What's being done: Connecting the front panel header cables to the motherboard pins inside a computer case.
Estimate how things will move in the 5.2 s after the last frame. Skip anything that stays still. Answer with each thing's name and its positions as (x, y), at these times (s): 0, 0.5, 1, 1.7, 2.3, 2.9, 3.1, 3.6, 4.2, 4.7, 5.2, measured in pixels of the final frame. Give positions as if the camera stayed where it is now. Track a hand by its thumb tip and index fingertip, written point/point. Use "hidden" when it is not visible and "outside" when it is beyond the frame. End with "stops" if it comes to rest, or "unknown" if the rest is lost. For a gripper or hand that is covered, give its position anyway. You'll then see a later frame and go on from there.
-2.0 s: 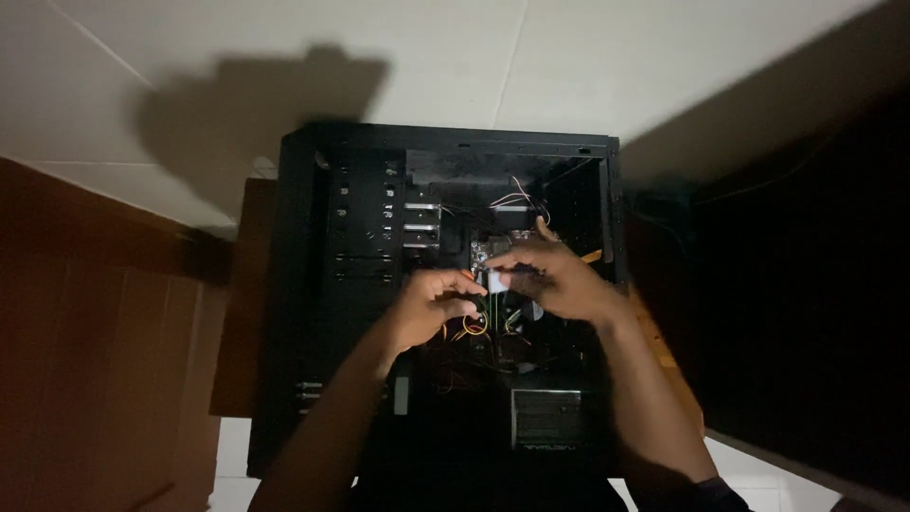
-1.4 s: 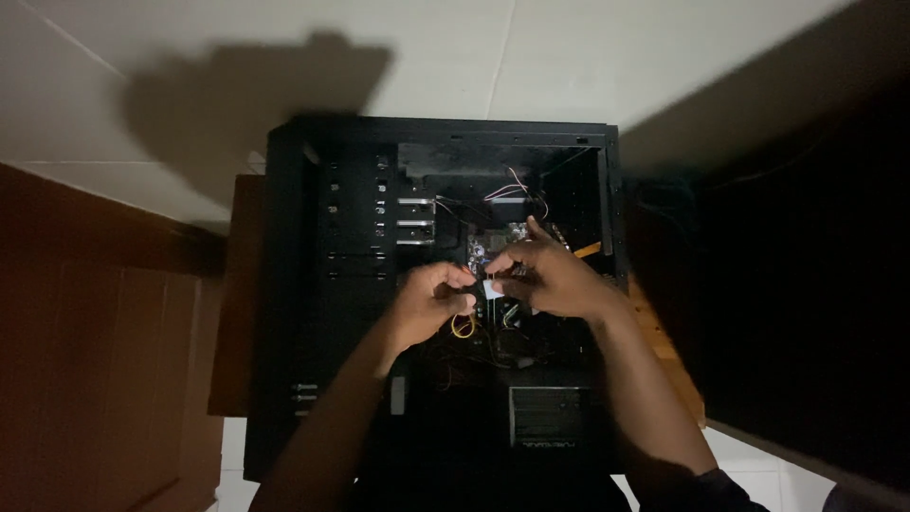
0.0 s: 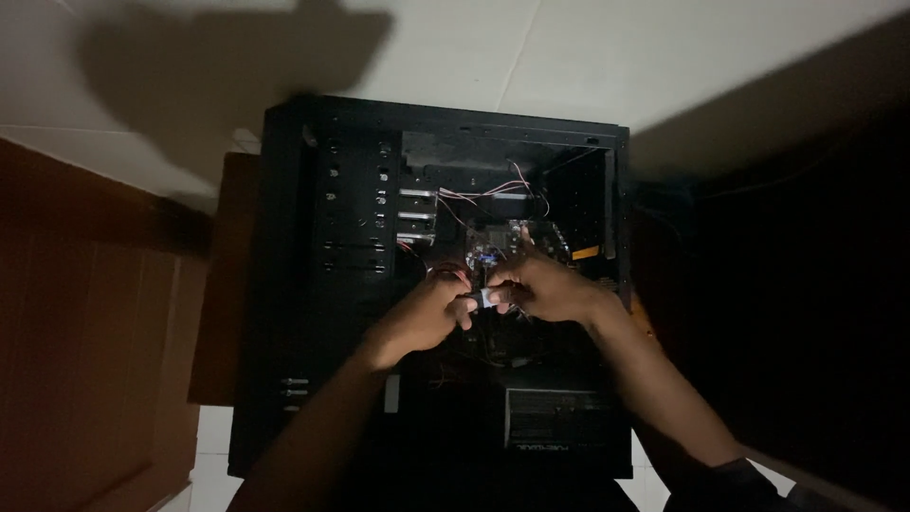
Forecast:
white Molex connector with thin wires: (488, 297) (485, 297) (481, 299) (501, 277) (471, 308) (475, 304) (478, 313) (503, 285) (510, 280) (500, 293) (495, 299)
multicolored power cable bundle with black connectors: (464, 297) (461, 294) (457, 294) (456, 293) (447, 307) (457, 311) (459, 310) (464, 295) stops
left hand: (477, 308)/(476, 311) (481, 302)/(477, 314) (469, 299)/(467, 316) (446, 290)/(461, 298) (441, 291)/(455, 281) (446, 297)/(459, 281) (470, 316)/(467, 295) (475, 309)/(471, 292) (482, 305)/(496, 279) (481, 312)/(481, 304) (482, 314)/(483, 301)
right hand: (487, 305)/(488, 305) (488, 297)/(489, 305) (484, 291)/(489, 312) (504, 277)/(499, 285) (471, 305)/(460, 302) (473, 309)/(478, 316) (473, 317)/(477, 313) (500, 286)/(499, 288) (508, 281)/(504, 286) (503, 294)/(496, 296) (499, 299)/(488, 302)

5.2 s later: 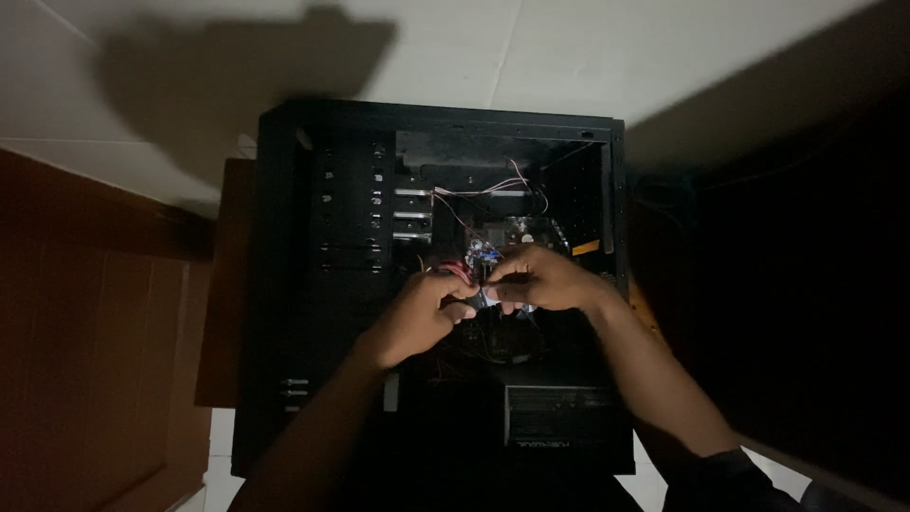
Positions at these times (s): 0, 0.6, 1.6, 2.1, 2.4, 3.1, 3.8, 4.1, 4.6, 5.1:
white Molex connector with thin wires: (489, 296) (488, 296) (486, 298) (481, 307) (484, 296) (494, 257) (482, 284) (475, 285) (472, 279) (483, 281)
left hand: (476, 311)/(477, 297) (475, 312)/(476, 297) (470, 313)/(473, 300) (471, 325)/(479, 310) (471, 307)/(476, 292) (468, 293)/(471, 272) (467, 297)/(471, 278) (469, 294)/(472, 275) (470, 284)/(470, 268) (471, 295)/(471, 278)
right hand: (493, 296)/(483, 299) (491, 297)/(483, 302) (488, 298)/(479, 304) (483, 300)/(483, 311) (485, 294)/(480, 302) (495, 275)/(488, 251) (482, 275)/(511, 302) (466, 272)/(492, 303) (469, 261)/(490, 294) (490, 291)/(493, 306)

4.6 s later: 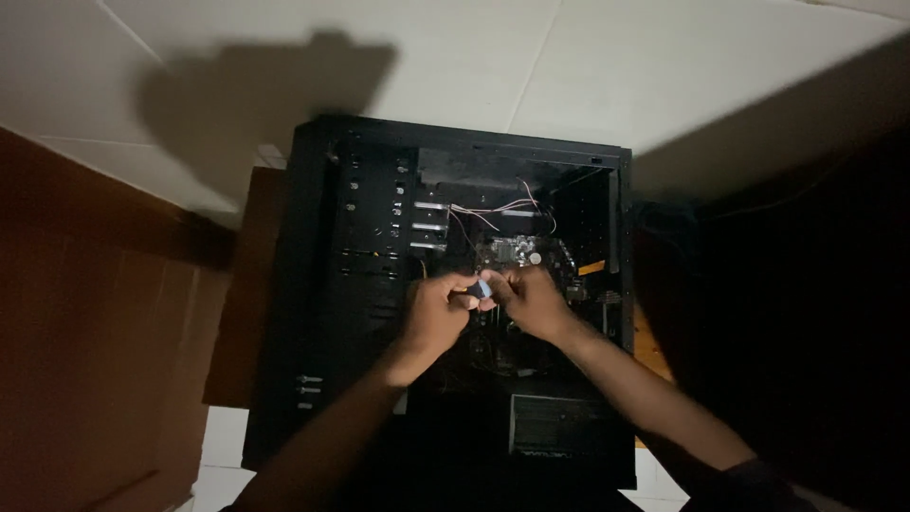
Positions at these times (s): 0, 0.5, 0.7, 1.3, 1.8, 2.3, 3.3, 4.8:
left hand: (481, 294)/(482, 279) (482, 304)/(483, 288) (490, 313)/(495, 290) (488, 314)/(490, 311) (478, 315)/(481, 294) (477, 310)/(472, 282) (480, 307)/(480, 293) (480, 298)/(479, 290)
right hand: (483, 272)/(501, 304) (502, 300)/(504, 314) (503, 296)/(500, 315) (498, 298)/(494, 314) (495, 300)/(494, 318) (494, 304)/(490, 322) (497, 302)/(494, 314) (494, 301)/(487, 313)

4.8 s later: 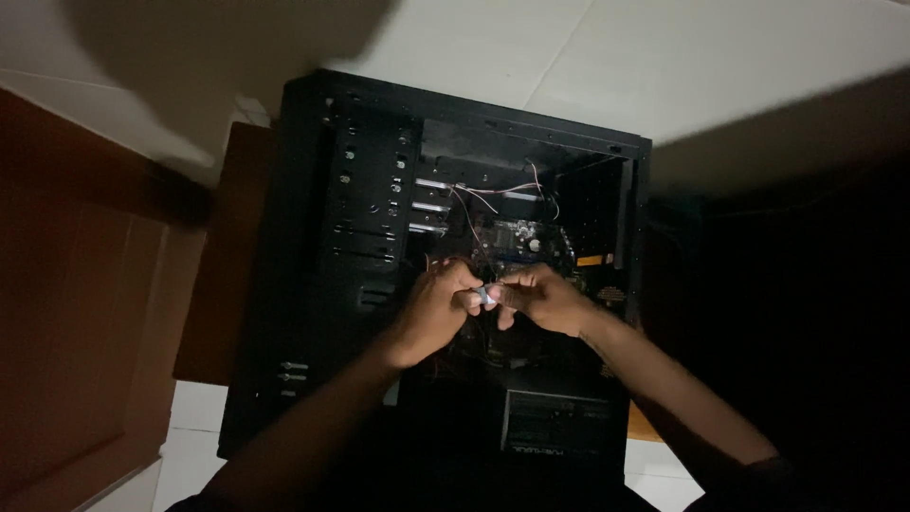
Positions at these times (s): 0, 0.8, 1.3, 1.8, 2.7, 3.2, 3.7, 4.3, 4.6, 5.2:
multicolored power cable bundle with black connectors: (471, 293) (478, 288) (478, 286) (475, 288) (467, 285) (461, 277) (467, 275) (471, 272) stops
left hand: (482, 289)/(481, 281) (489, 289)/(482, 279) (492, 290)/(484, 282) (492, 290)/(485, 285) (492, 310)/(488, 295) (487, 297)/(481, 300) (477, 297)/(476, 301) (490, 289)/(490, 296) (479, 300)/(485, 300) (492, 291)/(493, 293)
right hand: (496, 293)/(487, 304) (505, 289)/(500, 296) (503, 288)/(498, 293) (505, 289)/(497, 288) (503, 294)/(495, 300) (501, 293)/(488, 298) (498, 290)/(490, 310) (503, 290)/(502, 303) (503, 298)/(500, 313) (502, 284)/(493, 293)

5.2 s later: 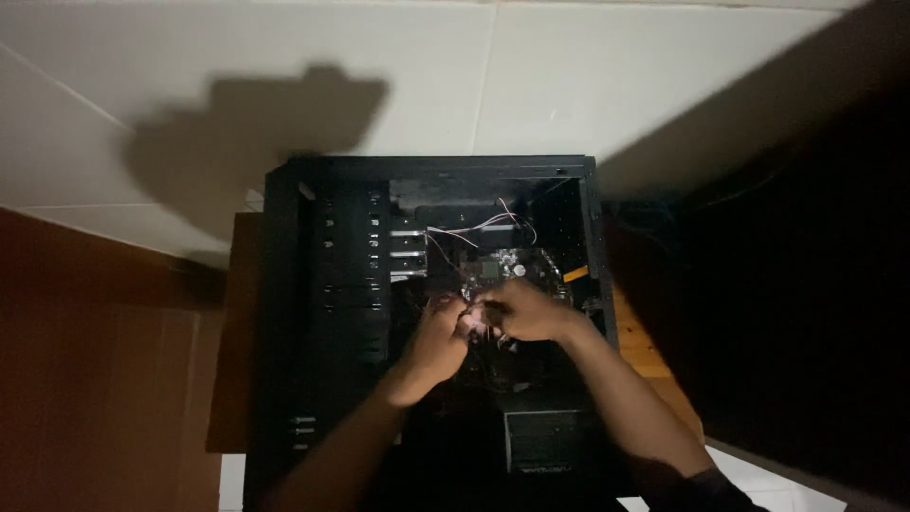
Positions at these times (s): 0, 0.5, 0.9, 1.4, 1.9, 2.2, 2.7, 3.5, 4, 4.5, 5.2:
white Molex connector with thin wires: (471, 316) (466, 298) (468, 298) (465, 301) (481, 282) (488, 283) (496, 300) (487, 315) hidden hidden hidden
multicolored power cable bundle with black connectors: (451, 304) (452, 310) (452, 310) (451, 313) (460, 306) (464, 311) (467, 319) (460, 294) stops
left hand: (469, 318)/(472, 321) (475, 309)/(471, 304) (474, 307)/(471, 304) (476, 306)/(469, 308) (463, 304)/(460, 276) (446, 305)/(443, 290) (456, 305)/(431, 280) (451, 314)/(454, 294) (444, 296)/(431, 265) (438, 292)/(418, 258) (450, 308)/(430, 274)
right hand: (476, 311)/(471, 320) (500, 281)/(493, 287) (486, 293)/(483, 288) (478, 293)/(471, 290) (485, 284)/(487, 254) (493, 286)/(500, 259) (496, 296)/(496, 258) (462, 277)/(468, 288) (462, 279)/(469, 274) (470, 263)/(468, 241) (474, 263)/(472, 241)

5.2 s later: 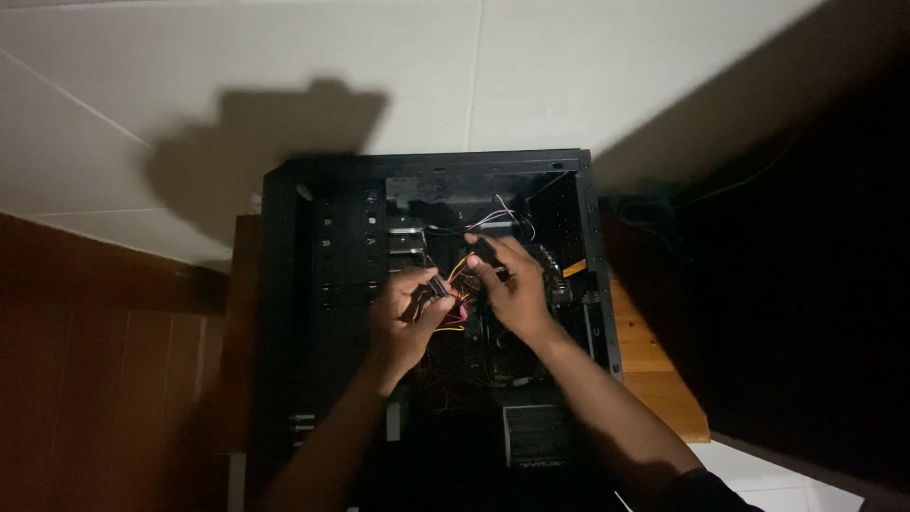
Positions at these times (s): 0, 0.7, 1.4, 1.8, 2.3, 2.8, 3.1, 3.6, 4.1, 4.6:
left hand: (448, 304)/(427, 271) (441, 291)/(440, 266) (423, 281)/(433, 258) (442, 285)/(426, 263) (453, 294)/(426, 274) (462, 305)/(455, 288) (464, 307)/(458, 292) (412, 271)/(398, 264) (428, 279)/(417, 269) (455, 298)/(448, 285)
right hand: (471, 259)/(468, 238) (472, 259)/(468, 237) (497, 240)/(493, 228) (482, 253)/(477, 246) (467, 271)/(466, 243) (474, 267)/(468, 243) (478, 261)/(480, 233) (509, 240)/(515, 223) (485, 259)/(488, 232) (461, 285)/(459, 273)

